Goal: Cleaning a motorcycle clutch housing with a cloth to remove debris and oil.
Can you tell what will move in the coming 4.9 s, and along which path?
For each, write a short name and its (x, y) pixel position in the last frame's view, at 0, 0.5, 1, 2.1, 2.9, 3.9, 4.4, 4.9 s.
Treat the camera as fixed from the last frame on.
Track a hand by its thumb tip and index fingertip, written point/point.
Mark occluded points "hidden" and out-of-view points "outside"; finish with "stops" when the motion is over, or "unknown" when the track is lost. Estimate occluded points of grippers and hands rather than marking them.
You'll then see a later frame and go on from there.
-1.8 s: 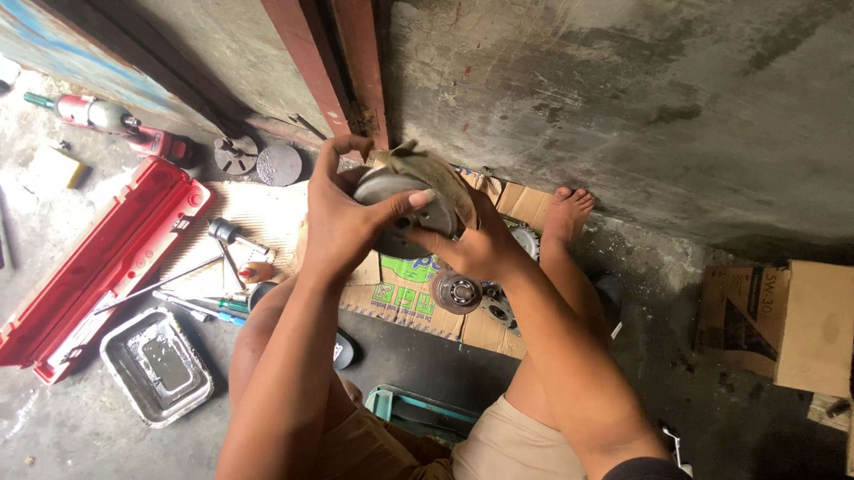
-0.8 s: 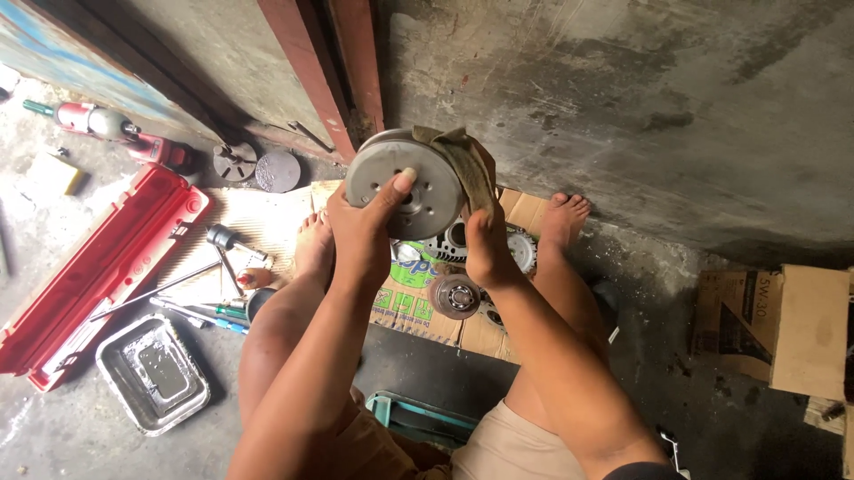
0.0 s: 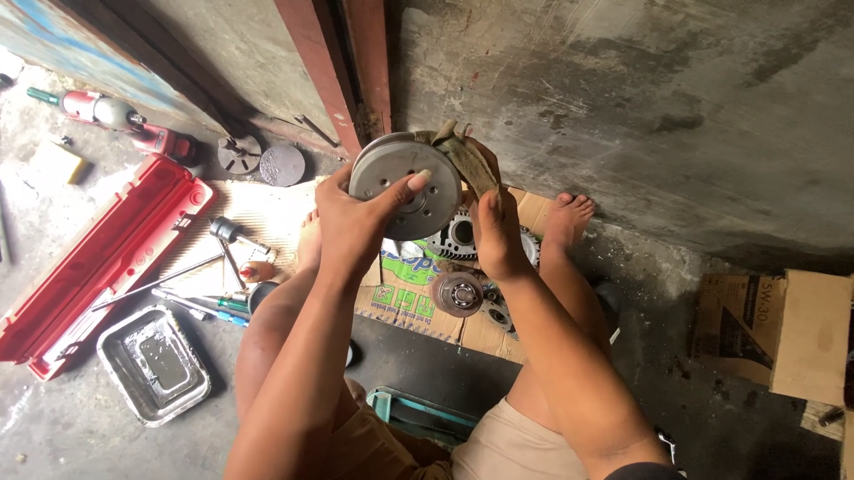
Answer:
round metal clutch assembly: (404, 187) (415, 213) (423, 207) (363, 172) (431, 178) (404, 189) (389, 183) (361, 173)
dirty olive cloth: (464, 157) (432, 185) (443, 175) (421, 170) (478, 152) (452, 161) (438, 160) (418, 187)
left hand: (430, 177)/(396, 174) (445, 230)/(409, 217) (460, 197)/(419, 174) (333, 157)/(357, 150) (443, 167)/(427, 162) (398, 147)/(387, 150) (348, 147)/(363, 158) (313, 143)/(333, 157)
right hand: (492, 191)/(459, 146) (444, 199)/(413, 184) (486, 177)/(476, 213) (432, 219)/(404, 211) (442, 179)/(452, 126) (430, 199)/(423, 160) (414, 218)/(419, 161) (386, 241)/(403, 165)

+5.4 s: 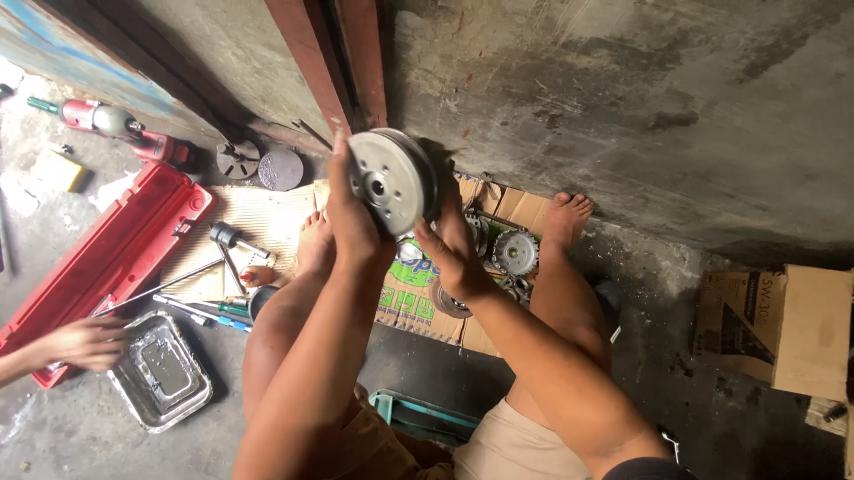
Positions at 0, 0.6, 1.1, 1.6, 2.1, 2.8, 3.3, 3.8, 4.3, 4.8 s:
round metal clutch assembly: (388, 183) (395, 192) (402, 201) (388, 211) (367, 219) (375, 210) (376, 207) (386, 213) (381, 222) (395, 210)
dirty olive cloth: (438, 171) (440, 196) (433, 202) (420, 215) (407, 228) (420, 201) (450, 189) (426, 227) (415, 242) hidden
left hand: (333, 145)/(366, 144) (341, 144)/(361, 132) (396, 184)/(375, 154) (374, 171)/(381, 154) (353, 165)/(374, 177) (328, 173)/(395, 149) (310, 172)/(404, 145) (380, 201)/(416, 157) (375, 161)/(392, 188) (364, 171)/(389, 167)
right hand: (413, 221)/(425, 153) (396, 231)/(414, 168) (390, 243)/(422, 162) (394, 256)/(402, 170) (392, 259)/(371, 205) (436, 218)/(400, 220) (459, 216)/(435, 183) (412, 247)/(416, 259) (388, 284)/(391, 228) (390, 276)/(412, 167)

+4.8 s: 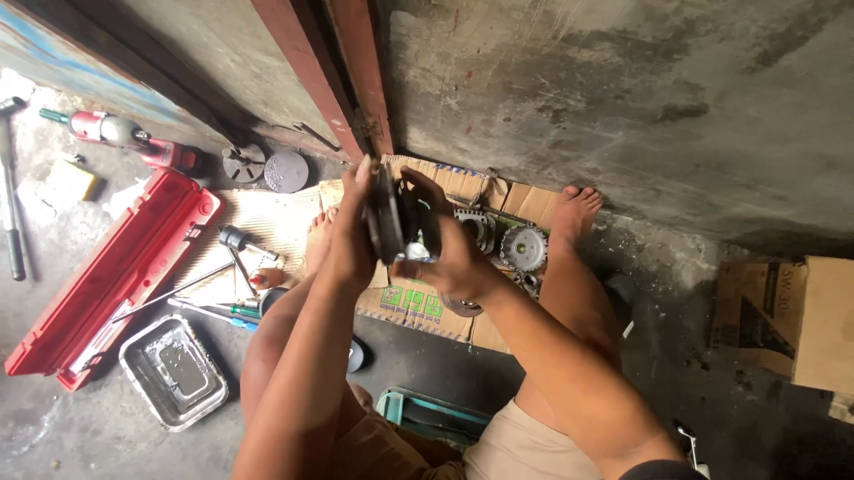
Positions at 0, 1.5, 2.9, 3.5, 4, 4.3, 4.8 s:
round metal clutch assembly: (391, 213) (406, 220) (407, 208) (388, 193) (384, 193) (386, 201) (394, 196)
dirty olive cloth: hidden (442, 220) (436, 205) (449, 179) (427, 209) (426, 219) (442, 214)
left hand: (357, 176)/(383, 170) (382, 196)/(396, 192) (379, 173)/(405, 171) (339, 180)/(370, 149) (352, 187)/(386, 185) (347, 182)/(377, 176) (419, 235)/(366, 124)
right hand: (387, 281)/(406, 169) (434, 225)/(432, 252) (433, 210)/(412, 220) (465, 219)/(440, 204) (401, 240)/(407, 223) (391, 242)/(408, 221) (445, 236)/(432, 215)

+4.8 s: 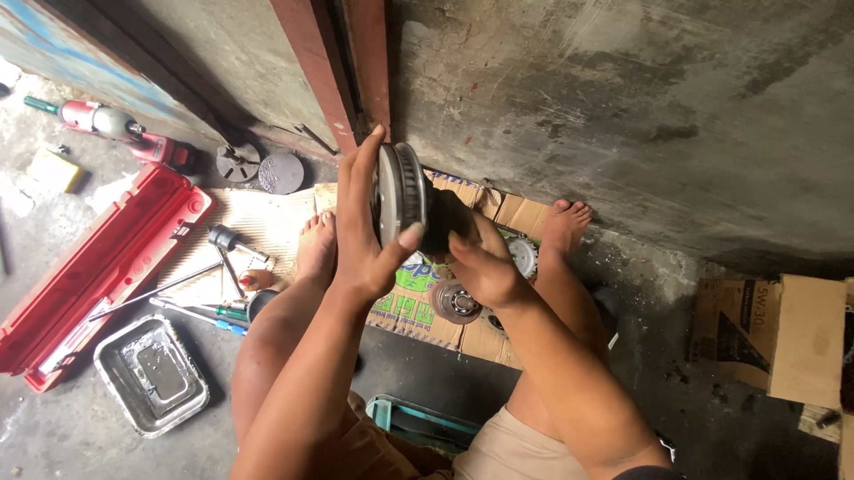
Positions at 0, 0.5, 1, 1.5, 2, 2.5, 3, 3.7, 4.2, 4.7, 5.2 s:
round metal clutch assembly: (403, 197) (387, 200) (396, 202) (408, 205) (399, 195) (381, 199) (398, 204) (392, 201) (390, 203) (400, 194) (394, 207)
dirty olive cloth: (447, 217) (434, 225) (462, 198) (446, 185) (429, 206) (419, 203) (430, 207) (432, 210) (426, 197) (442, 202) (426, 205)
left hand: (428, 235)/(381, 126) (352, 183)/(373, 167) (340, 161)/(396, 162) (370, 170)/(400, 165) (404, 190)/(390, 132) (357, 189)/(375, 178) (365, 166)/(385, 165) (390, 178)/(392, 154) (352, 158)/(397, 160) (439, 218)/(383, 117) (364, 170)/(397, 168)
right hand: (449, 239)/(437, 218) (412, 267)/(407, 218) (472, 207)/(456, 241) (436, 206)/(445, 207) (423, 248)/(413, 238) (418, 262)/(396, 228) (425, 255)/(416, 217) (438, 258)/(406, 216) (438, 261)/(424, 204) (438, 258)/(431, 209) (437, 260)/(406, 214)

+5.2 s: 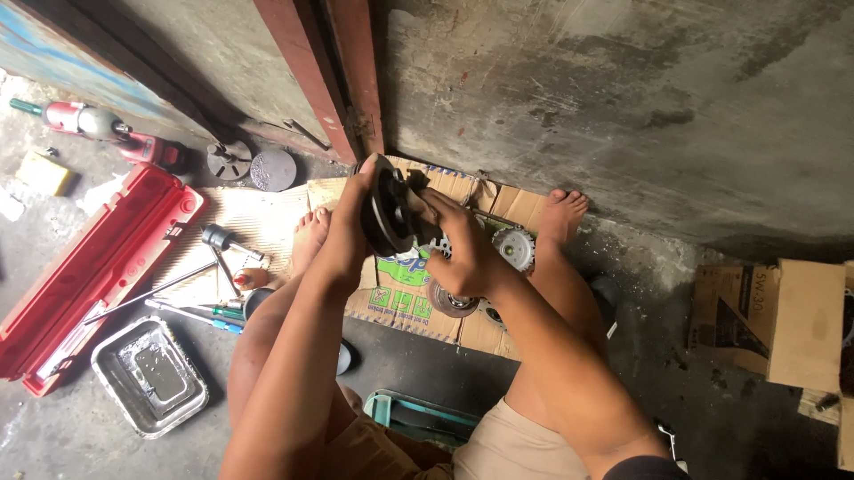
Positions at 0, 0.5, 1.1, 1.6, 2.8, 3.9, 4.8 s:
round metal clutch assembly: (390, 207) (405, 187) (387, 208) (405, 183) (404, 188) (401, 191) (402, 198)
dirty olive cloth: (422, 204) (448, 200) (415, 200) (446, 193) (451, 191) (446, 199) (431, 196)
left hand: (359, 170)/(392, 168) (447, 224)/(383, 113) (347, 165)/(381, 166) (445, 213)/(377, 114) (447, 216)/(380, 125) (429, 202)/(380, 132) (371, 158)/(379, 152)
right hand: (434, 259)/(402, 214) (445, 257)/(424, 198) (433, 263)/(407, 230) (451, 251)/(422, 188) (453, 252)/(431, 196) (437, 255)/(420, 218) (434, 247)/(412, 201)

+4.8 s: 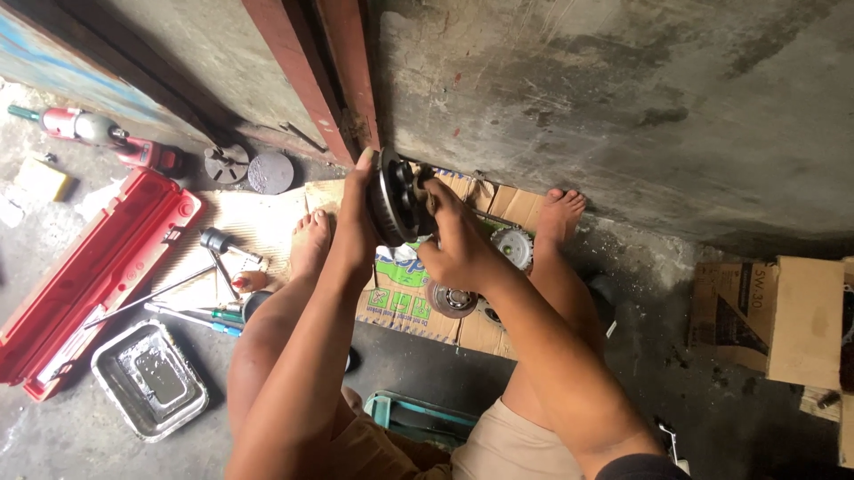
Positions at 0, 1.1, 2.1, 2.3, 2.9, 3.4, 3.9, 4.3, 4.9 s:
round metal clutch assembly: (398, 196) (371, 185) (374, 183) (377, 187) (390, 201) (381, 195) (341, 186) (342, 186) (361, 192)
dirty olive cloth: (426, 193) (409, 160) (432, 162) (404, 160) (424, 167) (416, 176) (394, 192) (381, 184) (392, 171)
left hand: (365, 156)/(374, 151) (313, 164)/(357, 146) (325, 170)/(345, 141) (341, 167)/(355, 149) (383, 192)/(398, 151) (364, 178)/(376, 143) (289, 176)/(312, 159) (294, 176)/(320, 161) (355, 180)/(355, 144)
right hand: (430, 244)/(407, 198) (401, 224)/(390, 187) (450, 202)/(427, 206) (405, 236)/(389, 200) (426, 199)/(413, 175) (419, 202)/(411, 179) (392, 228)/(385, 211) (374, 239)/(364, 211) (391, 231)/(375, 191)

